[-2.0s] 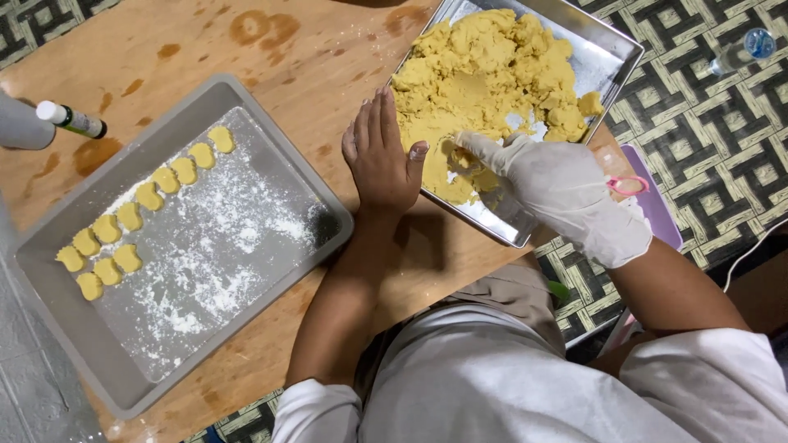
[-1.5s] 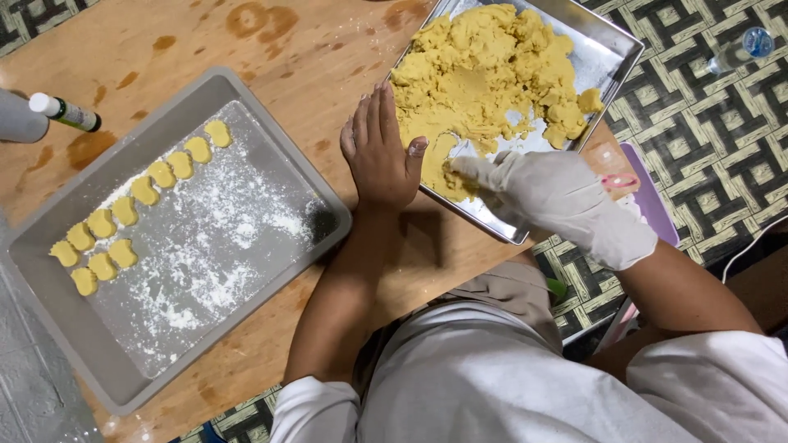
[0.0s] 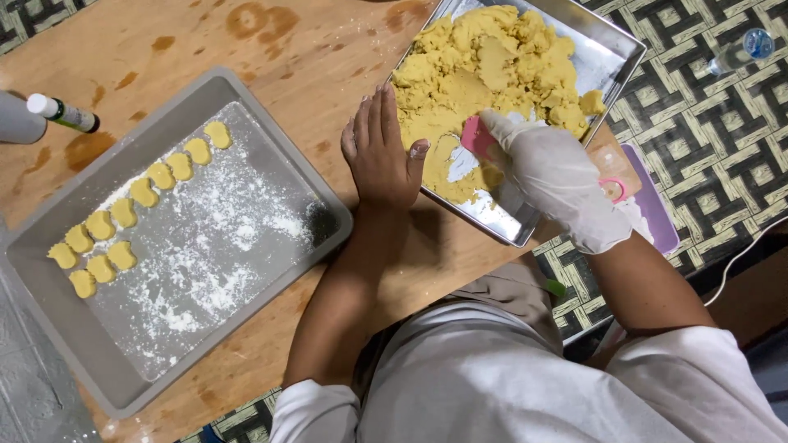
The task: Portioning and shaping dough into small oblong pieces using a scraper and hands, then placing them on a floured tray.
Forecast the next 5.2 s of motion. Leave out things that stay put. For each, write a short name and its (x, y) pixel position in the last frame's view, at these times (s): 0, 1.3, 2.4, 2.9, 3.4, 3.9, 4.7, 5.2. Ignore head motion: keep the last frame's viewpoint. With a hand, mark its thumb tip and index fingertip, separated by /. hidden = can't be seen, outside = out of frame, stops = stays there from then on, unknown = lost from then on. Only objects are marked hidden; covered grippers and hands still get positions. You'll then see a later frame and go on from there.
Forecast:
pink plastic spatula: (499, 148) (484, 149) (481, 158) (469, 155) (469, 156) (500, 159) (496, 159) (489, 164)
small metal cookie cutter: (448, 148) (448, 148) (439, 145) (444, 147) (439, 148) (475, 134) (473, 137) (464, 146)
small oblong dough piece: (448, 148) (448, 148) (439, 145) (443, 147) (438, 148) (475, 134) (473, 137) (464, 146)
left hand: (425, 141)/(387, 90) (425, 143)/(387, 90) (418, 149)/(388, 92) (450, 156)/(440, 129) (452, 159)/(435, 119) (476, 164)/(444, 109) (466, 165)/(454, 116) (466, 163)/(460, 133)
right hand: (484, 107)/(488, 150) (478, 158)/(485, 141) (468, 155)/(464, 129) (465, 169)/(457, 136) (469, 167)/(456, 137) (492, 156)/(484, 119) (489, 159)/(484, 121) (491, 177)/(483, 134)

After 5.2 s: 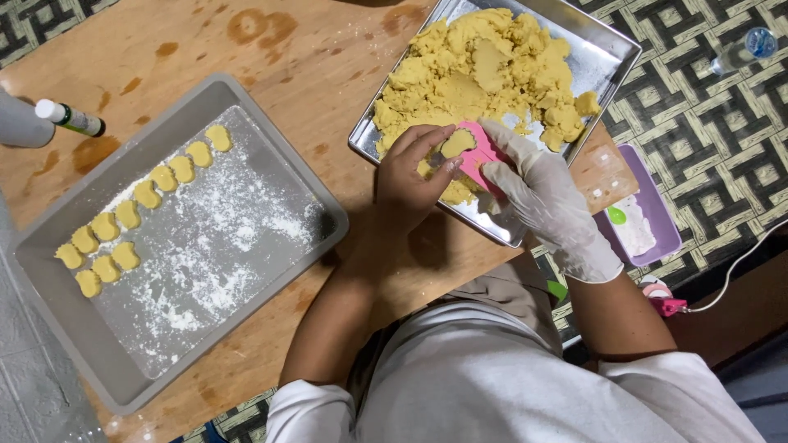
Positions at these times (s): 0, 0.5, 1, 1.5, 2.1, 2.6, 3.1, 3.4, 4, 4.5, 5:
pink plastic spatula: (483, 160) (481, 160) (479, 167) (486, 171) (498, 157) (487, 164) (492, 159) (482, 157) (485, 157) (489, 153) (536, 140)
small metal cookie cutter: (458, 143) (455, 144) (448, 143) (443, 135) (458, 147) (452, 137) (446, 135) (447, 138) (445, 137) (451, 144) (436, 150)
small oblong dough piece: (458, 143) (455, 144) (448, 143) (443, 134) (459, 150) (452, 136) (446, 134) (447, 137) (445, 136) (451, 143) (437, 148)
left hand: (461, 160)/(454, 130) (463, 159)/(452, 132) (459, 153)/(444, 135) (450, 148)/(437, 124) (461, 160)/(452, 117) (452, 149)/(440, 118) (453, 154)/(432, 111) (457, 158)/(434, 112) (454, 155)/(428, 105) (450, 166)/(433, 97) (450, 167)/(433, 119)
right hand: (484, 173)/(476, 131) (494, 169)/(480, 127) (488, 179)/(474, 139) (497, 182)/(488, 141) (508, 173)/(505, 119) (509, 192)/(508, 145) (509, 176)/(502, 139) (507, 187)/(498, 151) (506, 186)/(496, 148) (515, 179)/(506, 139) (517, 148)/(505, 128)

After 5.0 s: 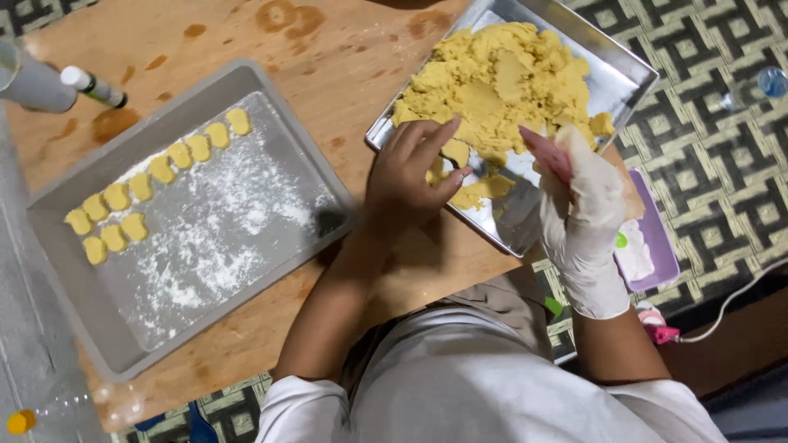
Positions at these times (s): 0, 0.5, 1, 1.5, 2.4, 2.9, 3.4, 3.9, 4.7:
pink plastic spatula: (550, 154) (500, 160) (524, 159) stops
small metal cookie cutter: (454, 154) (251, 206) (221, 243) (216, 254) (162, 266) (145, 232) (134, 226) (168, 221) (172, 216)
small oblong dough piece: (456, 151) (250, 204) (223, 242) (216, 252) (161, 265) (145, 232) (134, 226) (157, 224) (163, 218)
left hand: (467, 171)/(456, 123) (271, 210)/(235, 182) (243, 249)/(197, 242) (221, 270)/(198, 254) (189, 271)/(132, 243) (173, 247)/(104, 196) (161, 237)/(89, 189) (189, 235)/(135, 184) (194, 230)/(142, 183)
right hand: (534, 159)/(525, 137) (448, 191)/(445, 149) (231, 263)/(213, 239) (221, 263)/(199, 227) (199, 212)/(206, 214) (196, 236)/(191, 236) (166, 233)/(147, 231) (152, 233)/(167, 231) (152, 214)/(171, 222)

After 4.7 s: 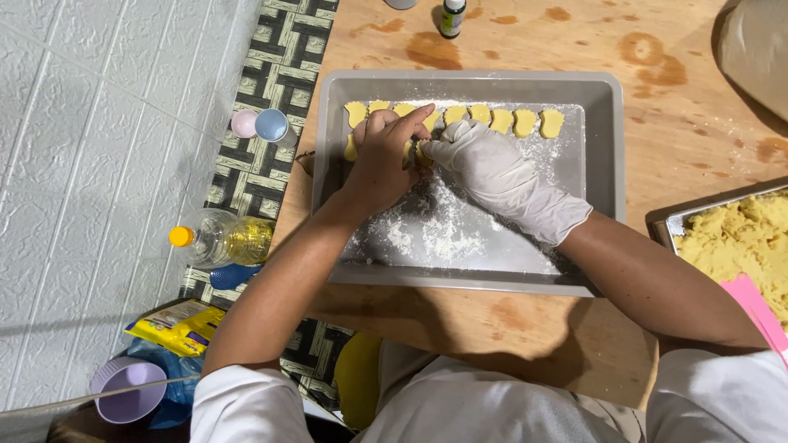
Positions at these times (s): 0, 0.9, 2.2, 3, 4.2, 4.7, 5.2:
pink plastic spatula: (760, 317) (760, 317) (760, 317) (760, 317) (768, 353) (725, 324) outside
small metal cookie cutter: (424, 153) (423, 159) (418, 154) (418, 154) (759, 365) (731, 279) (747, 274)
small oblong dough piece: (424, 153) (425, 159) (418, 153) (418, 152) (599, 202) stops
left hand: (425, 175)/(430, 111) (419, 177)/(426, 112) (421, 171)/(418, 96) (415, 171)/(415, 95) (736, 380)/outside (733, 300)/(755, 253) (755, 298)/(768, 248)
right hand: (427, 146)/(438, 164) (431, 144)/(442, 151) (421, 168)/(422, 167) (425, 165)/(423, 165) outside (787, 364)/(779, 354) outside

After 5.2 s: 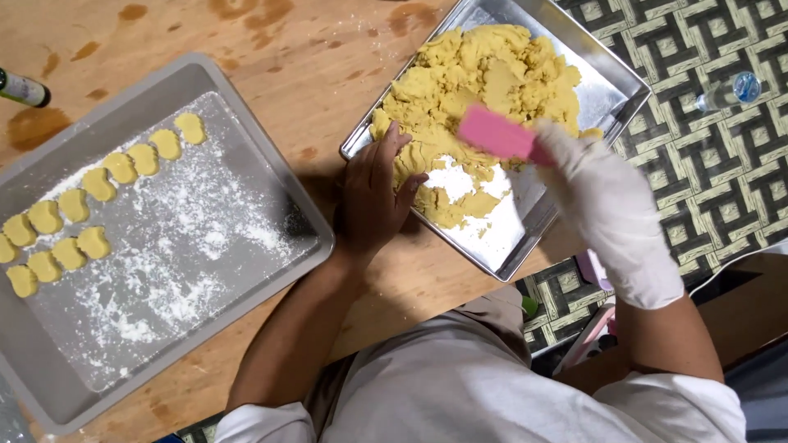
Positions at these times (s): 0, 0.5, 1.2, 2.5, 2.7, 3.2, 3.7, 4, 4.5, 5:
pink plastic spatula: (511, 139) (508, 139) (510, 131) (503, 167) (524, 204) (521, 174) (538, 162) (546, 181) (563, 165) (542, 123)
small metal cookie cutter: (401, 160) (395, 142) hidden hidden hidden hidden hidden hidden hidden hidden
left hand: (422, 174)/(397, 128) (402, 158)/(371, 113) (414, 158)/(382, 108) (413, 154)/(376, 114) (415, 154)/(377, 115) (417, 154)/(376, 118) (419, 154)/(381, 114) (419, 154)/(378, 114) (421, 157)/(383, 117) (445, 192)/(411, 132)
right hand: (527, 129)/(529, 170) (535, 156)/(526, 139) (492, 152)/(483, 141) (452, 161)/(470, 154) (430, 201)/(452, 202) (427, 185)/(472, 175) (472, 157)/(492, 157) (477, 176)/(499, 167) (480, 145)/(504, 133) (497, 146)/(490, 116)

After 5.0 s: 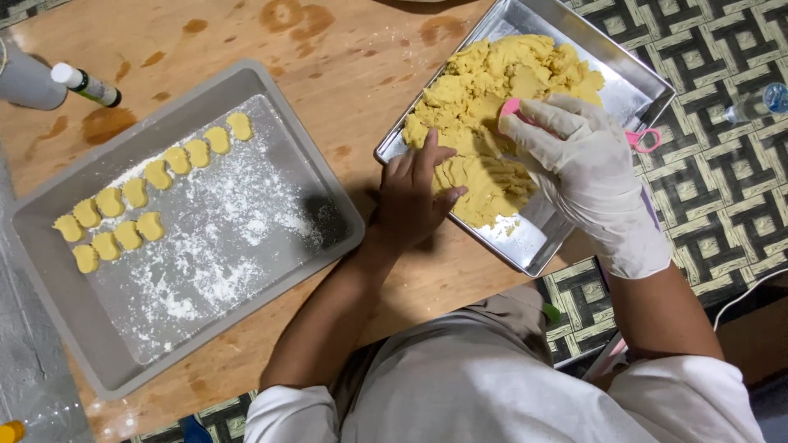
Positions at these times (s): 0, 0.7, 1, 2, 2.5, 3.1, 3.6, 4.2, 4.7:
left hand: (465, 188)/(435, 131) (470, 205)/(451, 133) (464, 200)/(449, 132) (432, 159)/(407, 115) (429, 161)/(405, 118) (417, 159)/(401, 120) stops
right hand: (516, 144)/(509, 115) (514, 215)/(506, 150) (503, 217)/(499, 162) (468, 190)/(453, 166) (492, 226)/(466, 174) (499, 222)/(438, 190) (489, 203)/(453, 187) (480, 205)/(455, 178) (471, 201)/(448, 166)

